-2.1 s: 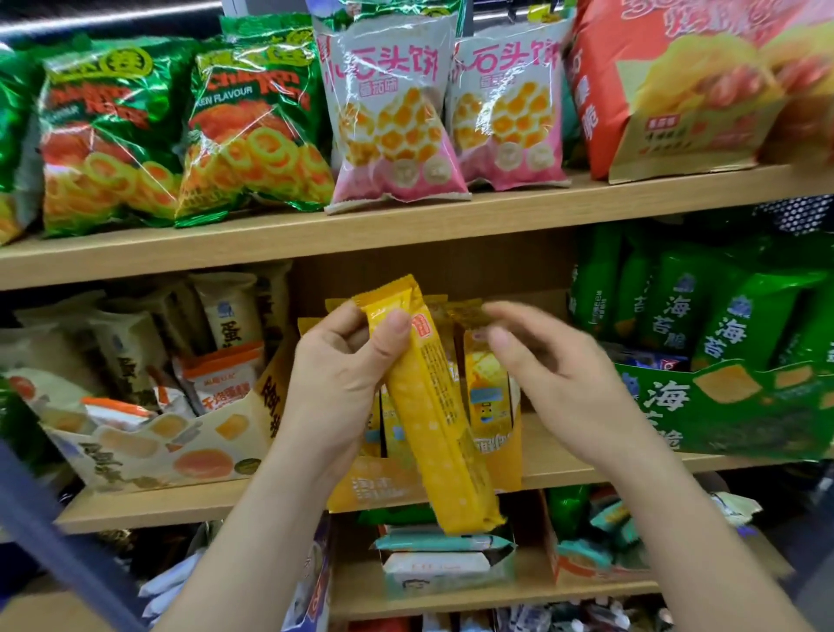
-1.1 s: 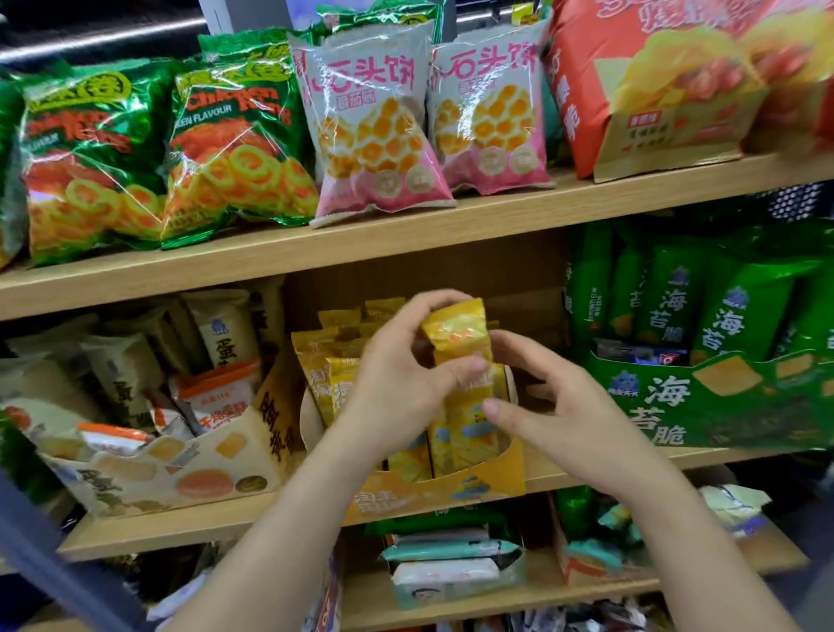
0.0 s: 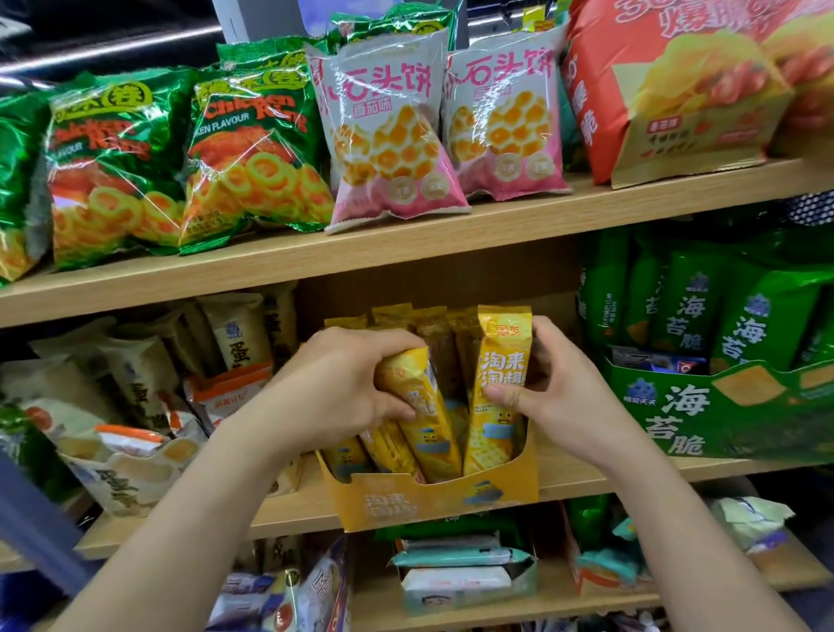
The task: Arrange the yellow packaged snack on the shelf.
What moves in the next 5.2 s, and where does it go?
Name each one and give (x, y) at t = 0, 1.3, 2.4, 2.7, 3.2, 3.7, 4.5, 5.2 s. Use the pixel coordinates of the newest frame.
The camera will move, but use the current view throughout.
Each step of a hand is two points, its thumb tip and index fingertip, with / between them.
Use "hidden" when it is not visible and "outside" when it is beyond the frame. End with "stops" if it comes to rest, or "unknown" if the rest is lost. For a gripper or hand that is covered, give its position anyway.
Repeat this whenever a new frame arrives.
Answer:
yellow snack packet: (498, 388) (497, 424) (495, 331) (503, 316) (484, 386) (488, 379) stops
yellow snack packet: (424, 414) (441, 403) (500, 400) (494, 395) (440, 405) (435, 376) (448, 367) (454, 371)
left hand: (419, 410)/(431, 354) (448, 379)/(445, 333) (484, 426)/(458, 332) (460, 425)/(445, 339) (448, 399)/(426, 311) (358, 403)/(346, 348) (355, 405)/(345, 327) (359, 468)/(344, 387)
right hand: (481, 388)/(492, 334) (477, 363)/(479, 339) (486, 391)/(489, 335) (468, 373)/(496, 314) (491, 350)/(505, 308) (388, 424)/(407, 342) (416, 391)/(412, 390) (343, 461)/(361, 427)

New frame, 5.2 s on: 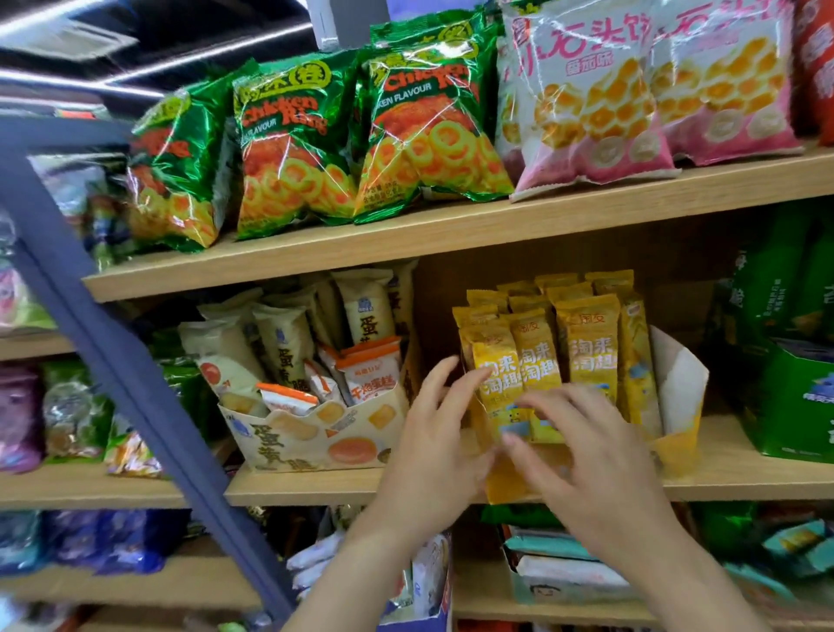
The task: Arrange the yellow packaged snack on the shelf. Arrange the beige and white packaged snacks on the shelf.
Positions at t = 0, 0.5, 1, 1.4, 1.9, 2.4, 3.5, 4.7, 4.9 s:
bunch of blue and white snack packets: (319, 560) (319, 560) (319, 560) (339, 575) (366, 556) (390, 533) (389, 559) (345, 562) (345, 562)
long beige egg-yolk crisp packet: hidden hidden hidden hidden hidden (337, 545) (341, 531) (377, 594) (388, 584)
left hand: (510, 442)/(497, 360) (323, 428)/(343, 407) (340, 629)/(348, 528) (347, 591)/(354, 511) (371, 594)/(359, 531) (428, 536)/(386, 526) (373, 548)/(340, 543) (357, 601)/(367, 590) (389, 603)/(371, 586)
right hand: (506, 431)/(514, 401) (491, 437)/(493, 422) (413, 576)/(416, 531) (401, 581)/(407, 540) (446, 562)/(443, 552) (422, 556)/(430, 531) (403, 582)/(437, 534) (390, 602)/(382, 574) (402, 579)/(390, 564)

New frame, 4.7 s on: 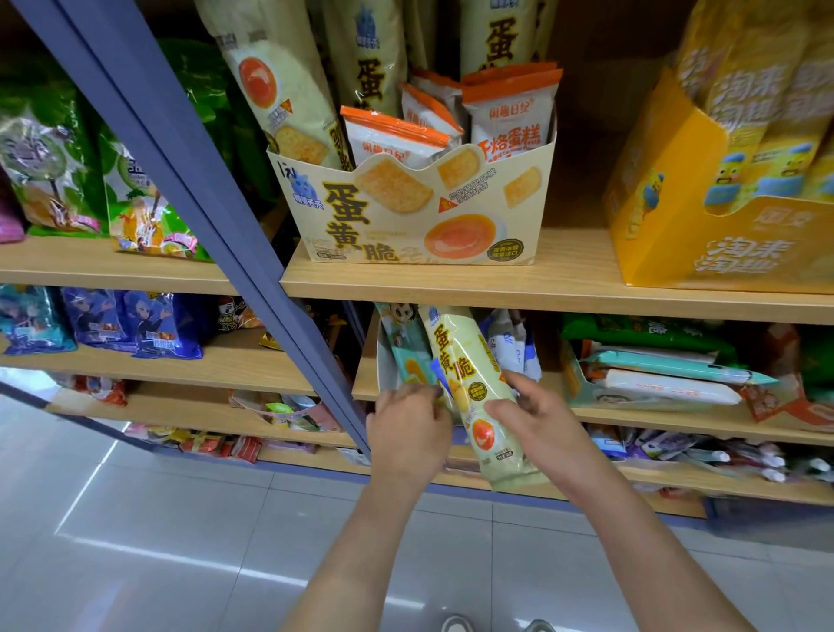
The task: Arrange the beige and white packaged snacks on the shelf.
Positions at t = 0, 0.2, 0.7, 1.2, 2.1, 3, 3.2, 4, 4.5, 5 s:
long beige egg-yolk crisp packet: (478, 395) (493, 387) (515, 379) (526, 377) (517, 379) (471, 415) (471, 438) (537, 301) (617, 290) (592, 259)
long beige egg-yolk crisp packet: (449, 338) (449, 338) (449, 338) (454, 329) (449, 399) (369, 472) (389, 592) hidden hidden hidden
bunch of three white and orange cake packets: (404, 134) (404, 134) (404, 134) (404, 134) (404, 134) (404, 134) (404, 134) (404, 134) (404, 134) (450, 127)
left hand: (436, 398)/(440, 389) (465, 401)/(443, 386) (477, 394)/(451, 394) (489, 391)/(458, 384) (409, 387)/(395, 411) (387, 500)/(352, 454) (421, 555)/(390, 479) (579, 501)/(532, 327) (385, 125)/(450, 2) (416, 140)/(432, 121)
right hand: (486, 402)/(475, 377) (501, 382)/(487, 369) (514, 370)/(506, 366) (523, 364)/(521, 351) (517, 366)/(509, 360) (478, 414)/(452, 396) (428, 432)/(431, 406) (504, 468)/(537, 270) (634, 338)/(681, 195) (613, 313)/(647, 186)

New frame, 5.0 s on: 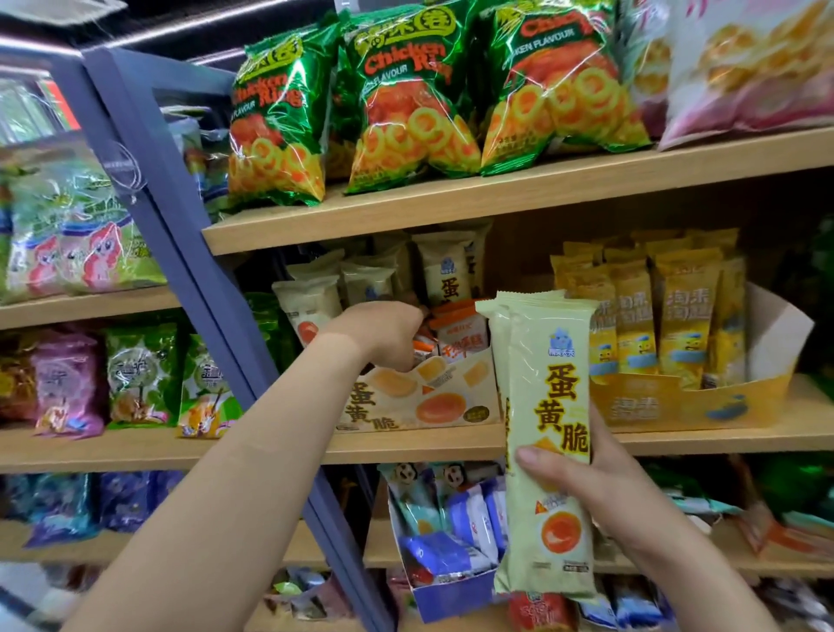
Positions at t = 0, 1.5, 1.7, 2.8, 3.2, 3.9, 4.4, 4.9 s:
long beige egg-yolk crisp packet: (503, 430) (605, 429) (585, 426) (498, 440) (519, 407) (485, 260) (407, 264) (490, 328)
long beige egg-yolk crisp packet: (550, 443) (680, 465) (662, 471) (596, 462) (597, 432) (465, 306) (398, 350) (383, 366)
bunch of three white and orange cake packets: (424, 345) (499, 414) (522, 416) (499, 487) (425, 468) (332, 532) (289, 500) (300, 473)
left hand: (404, 352)/(412, 342) (536, 455)/(471, 423) (566, 444)/(494, 421) (502, 510)/(508, 399) (416, 464)/(397, 416) (345, 513)/(342, 469) (306, 489)/(309, 421) (328, 454)/(355, 293)
right hand: (522, 461)/(537, 379) (705, 554)/(602, 436) (667, 536)/(587, 441) (640, 524)/(517, 452) (652, 511)/(547, 426) (363, 347)/(455, 288) (350, 417)/(394, 343) (452, 382)/(430, 306)

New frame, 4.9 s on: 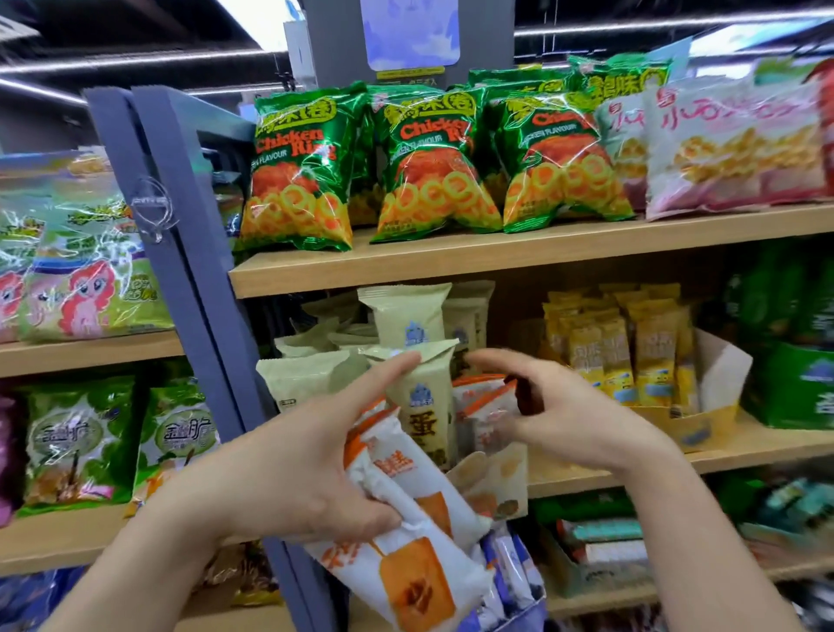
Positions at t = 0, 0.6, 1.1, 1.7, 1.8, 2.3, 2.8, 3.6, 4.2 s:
bunch of three white and orange cake packets: (404, 528) (411, 527) (427, 506) (507, 562) (524, 586) outside (661, 622) (635, 583) (633, 581)
pair of white and orange cake packets: (485, 410) (494, 399) (503, 385) (616, 507) (613, 528) (655, 581) outside (716, 567) (707, 576)
left hand: (404, 507)/(433, 338) (416, 518)/(436, 354) (426, 512)/(443, 352) (477, 558)/(496, 421) (503, 573)/(531, 448) (604, 627)/(605, 550) (682, 586)/(629, 541) (679, 589)/(625, 549) (648, 562)/(588, 518)
right hand: (489, 424)/(461, 351) (500, 356)/(495, 348) (516, 340)/(522, 326) (634, 422)/(660, 387) (618, 450)/(640, 408) (660, 615)/(586, 539) (686, 604)/(657, 532) (696, 555)/(685, 482) (669, 545)/(675, 479)

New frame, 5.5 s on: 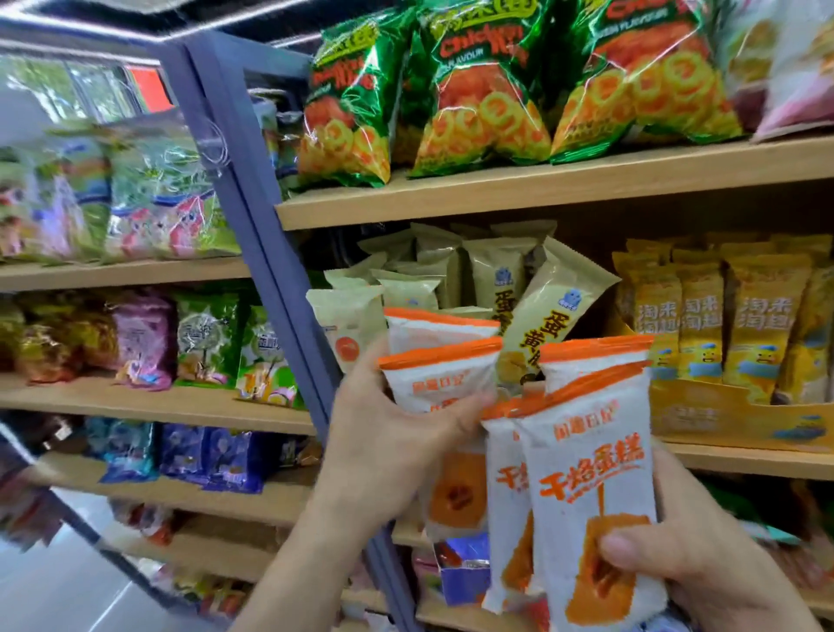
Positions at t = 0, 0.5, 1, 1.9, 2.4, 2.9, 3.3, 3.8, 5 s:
long beige egg-yolk crisp packet: (550, 313) (550, 313) (550, 313) (520, 308) (519, 317) stops
bunch of three white and orange cake packets: hidden hidden (665, 507) (648, 498) (628, 473) (645, 541) (718, 609) outside outside
pair of white and orange cake packets: hidden hidden (583, 505) (727, 488) (692, 472) (752, 584) outside outside outside

